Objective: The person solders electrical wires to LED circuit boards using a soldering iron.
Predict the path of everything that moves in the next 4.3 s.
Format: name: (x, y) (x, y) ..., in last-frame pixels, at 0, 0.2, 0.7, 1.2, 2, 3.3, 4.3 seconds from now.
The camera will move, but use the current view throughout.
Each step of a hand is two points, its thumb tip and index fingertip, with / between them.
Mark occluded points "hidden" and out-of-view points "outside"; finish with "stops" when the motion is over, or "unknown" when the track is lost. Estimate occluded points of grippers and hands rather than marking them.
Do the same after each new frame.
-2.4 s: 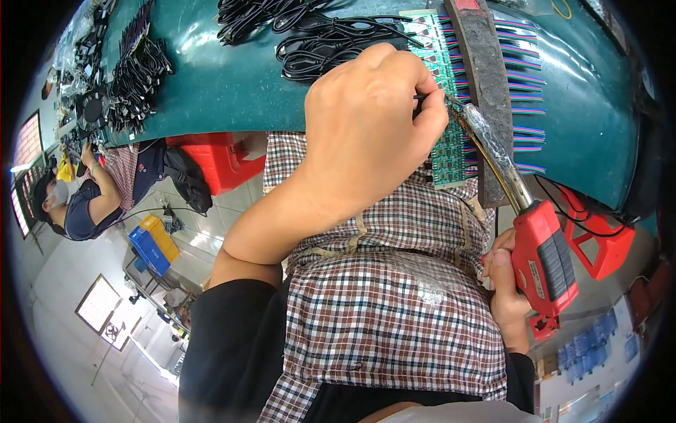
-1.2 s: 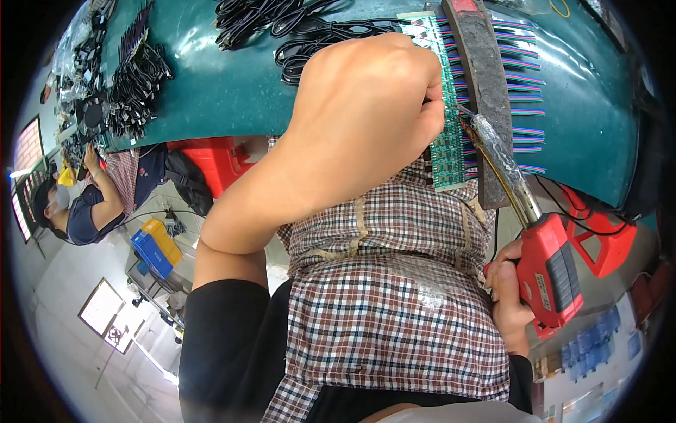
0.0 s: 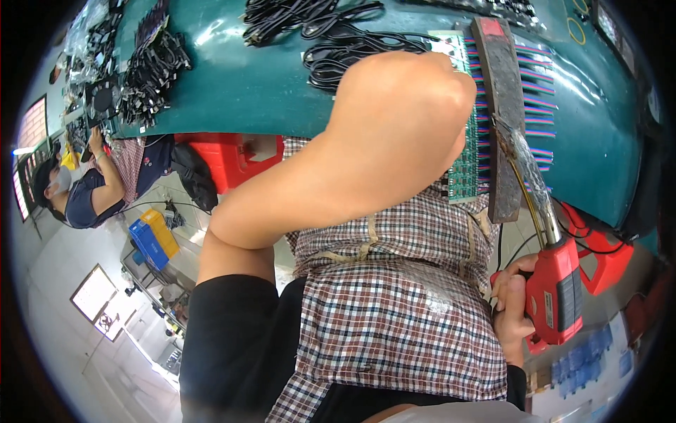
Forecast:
red soldering gun: (556, 259) (566, 264) (562, 263) (574, 257) (552, 262) (549, 256) (538, 250)
bundled black USB cable: hidden hidden hidden hidden hidden (441, 130) (456, 131)
left hand: (447, 124)/(443, 115) (460, 134)/(440, 129) outside (390, 8)/outside (450, 124)/(437, 119) (433, 122)/(437, 111) (435, 130)/(439, 120)
right hand: (510, 277)/(520, 262) (516, 278)/(526, 261) (513, 276)/(525, 259) (521, 270)/(534, 254) (508, 286)/(519, 268) (503, 278)/(510, 272) (498, 274)/(503, 267)

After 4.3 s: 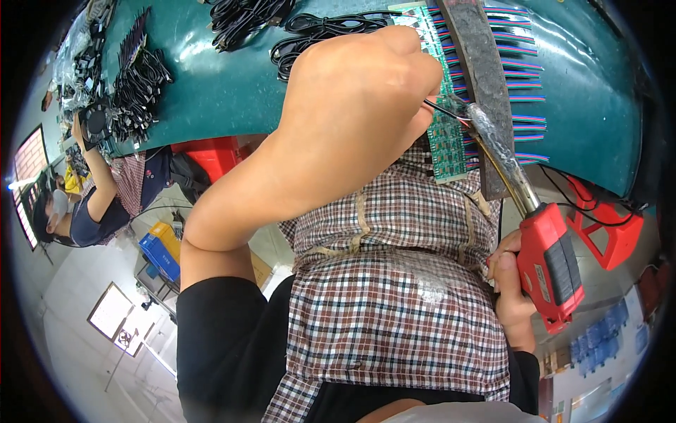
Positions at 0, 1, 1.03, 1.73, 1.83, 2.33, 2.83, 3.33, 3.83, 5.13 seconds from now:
red soldering gun: (542, 226) (549, 230) (549, 230) (553, 233) (553, 232) (545, 230) (541, 227) (550, 232) (548, 234) (550, 239)
bundled black USB cable: (433, 106) (438, 114) (438, 114) (417, 105) (416, 102) hidden hidden hidden hidden hidden
left hand: (411, 107)/(412, 96) (409, 108)/(408, 100) (409, 109)/(407, 100) (428, 110)/(424, 94) (427, 108)/(421, 96) (427, 89)/(413, 87) (437, 76)/(415, 80) (440, 78)/(415, 80) (434, 78)/(411, 78) (417, 111)/(414, 101)
right hand: (500, 255)/(505, 247) (505, 258)/(509, 250) (505, 258)/(509, 250) (506, 259)/(511, 251) (506, 260)/(512, 250) (500, 259)/(507, 249) (498, 257)/(504, 253) (503, 259)/(512, 262) stops

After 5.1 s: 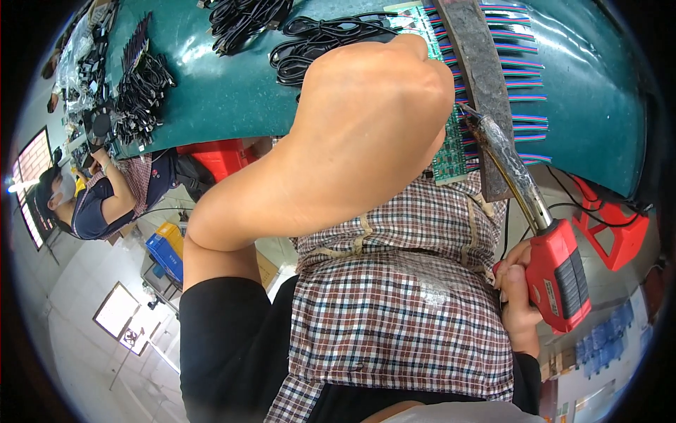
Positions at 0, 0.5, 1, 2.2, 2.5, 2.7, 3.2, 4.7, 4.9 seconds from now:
left hand: (418, 113)/(414, 103) (425, 94)/(405, 87) outside (427, 119)/(407, 128) (422, 121)/(405, 132) (423, 121)/(405, 130) (423, 123)/(405, 130) (430, 123)/(420, 122) (429, 121)/(421, 122)
right hand: (508, 266)/(514, 269) (512, 264)/(519, 263) (515, 263)/(521, 261) (502, 266)/(507, 256) (502, 265)/(508, 260) (502, 263)/(509, 259) (509, 267)/(516, 264) (502, 273)/(510, 266) (501, 270)/(510, 267)

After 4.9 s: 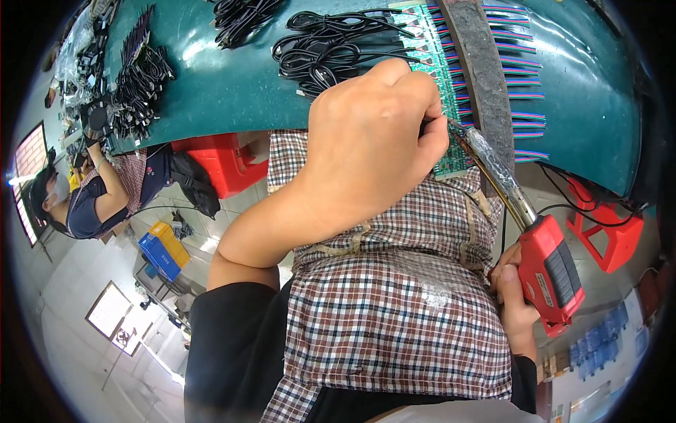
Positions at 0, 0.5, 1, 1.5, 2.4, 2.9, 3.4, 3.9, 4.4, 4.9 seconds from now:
red soldering gun: (542, 237) (557, 242) (594, 247) (607, 257) (560, 259) (546, 241) (544, 238) (550, 240) (582, 209) (577, 206)
bundled black USB cable: (425, 126) (427, 125) (396, 126) (366, 128) hidden hidden hidden hidden hidden hidden
bundled black USB cable: hidden hidden hidden outside (417, 133) (418, 127) (417, 127) (417, 136) (418, 146) (418, 145)
left hand: (430, 115)/(422, 116) (429, 116)/(423, 115) (439, 122)/(425, 113) outside (433, 122)/(424, 122) (430, 117)/(418, 118) (424, 118)/(415, 118) (428, 118)/(417, 117) (449, 151)/(442, 141) (445, 142)/(440, 138)
right hand: (501, 265)/(509, 263) (511, 268)/(513, 260) (558, 254)/(567, 240) (583, 263)/(600, 255) (510, 276)/(523, 257) (502, 266)/(508, 259) (500, 264)/(507, 264) (504, 265)/(511, 265) (482, 258)/(526, 198) (476, 263)/(520, 197)

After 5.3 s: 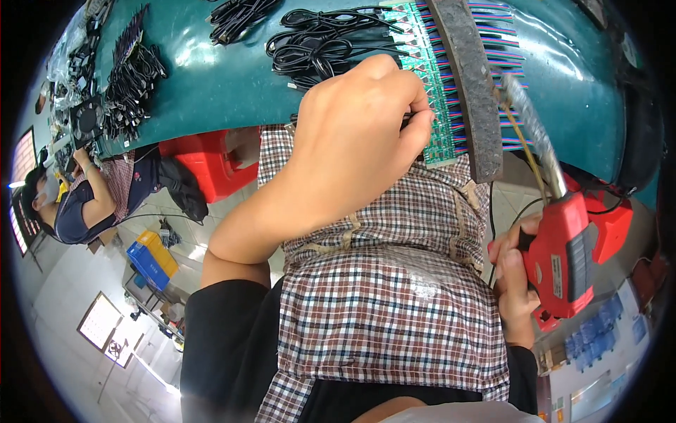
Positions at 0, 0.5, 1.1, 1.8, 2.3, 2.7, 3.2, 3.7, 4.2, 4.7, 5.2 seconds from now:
red soldering gun: (562, 219) (531, 232) (541, 236) (538, 240) (533, 238) (538, 241) (547, 238) (560, 234) (560, 232) (559, 233) (558, 241)
bundled black USB cable: (408, 116) hidden hidden hidden hidden hidden hidden hidden (349, 132) (349, 132) hidden
right hand: (502, 256)/(524, 221) (491, 260)/(498, 242) (499, 262)/(500, 254) (496, 267)/(503, 252) (493, 265)/(495, 261) (493, 264)/(497, 264) (501, 262)/(504, 259) (520, 253)/(525, 245) (518, 250)/(522, 247) (517, 254)/(522, 249) (516, 258)/(519, 255)

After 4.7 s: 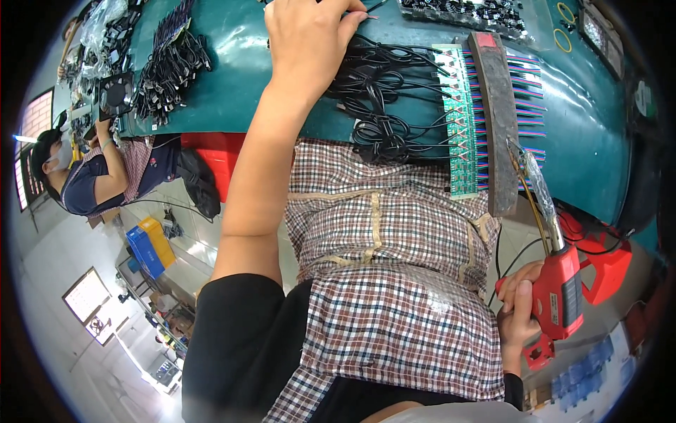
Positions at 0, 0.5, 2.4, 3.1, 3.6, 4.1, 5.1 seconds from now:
red soldering gun: (559, 264) (558, 272) (538, 275) (533, 274) (529, 272) (537, 275) (560, 274)
left hand: (360, 11)/(354, 5) (429, 103)/(442, 91) (441, 159)/(447, 160) (449, 165)/(447, 163) (446, 171)/(440, 164) (444, 173)/(441, 165) (446, 164)/(448, 163)
right hand: (520, 281)/(524, 277) (519, 284)/(521, 282) (498, 293)/(502, 293) (493, 299)/(498, 287) (488, 299)/(491, 285) (497, 294)/(498, 292) (521, 292)/(521, 288)

